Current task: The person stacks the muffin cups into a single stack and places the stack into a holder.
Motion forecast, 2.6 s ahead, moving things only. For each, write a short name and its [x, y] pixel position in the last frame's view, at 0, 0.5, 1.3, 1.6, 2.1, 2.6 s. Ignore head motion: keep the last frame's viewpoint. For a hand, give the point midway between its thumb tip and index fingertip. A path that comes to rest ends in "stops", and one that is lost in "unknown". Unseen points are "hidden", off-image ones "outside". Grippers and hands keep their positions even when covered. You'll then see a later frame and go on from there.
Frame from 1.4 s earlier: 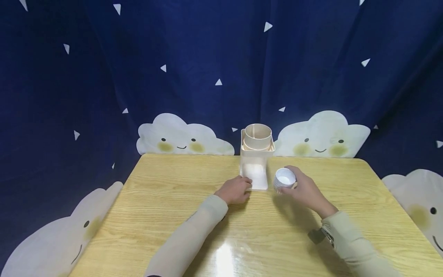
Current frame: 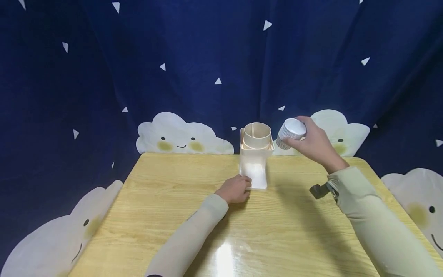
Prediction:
stack of white muffin cups: [291, 133] [279, 120] [260, 122] [259, 124] [257, 134] [257, 135]
right hand: [292, 129] [280, 118] [262, 119] [261, 121] [260, 123] [267, 120]

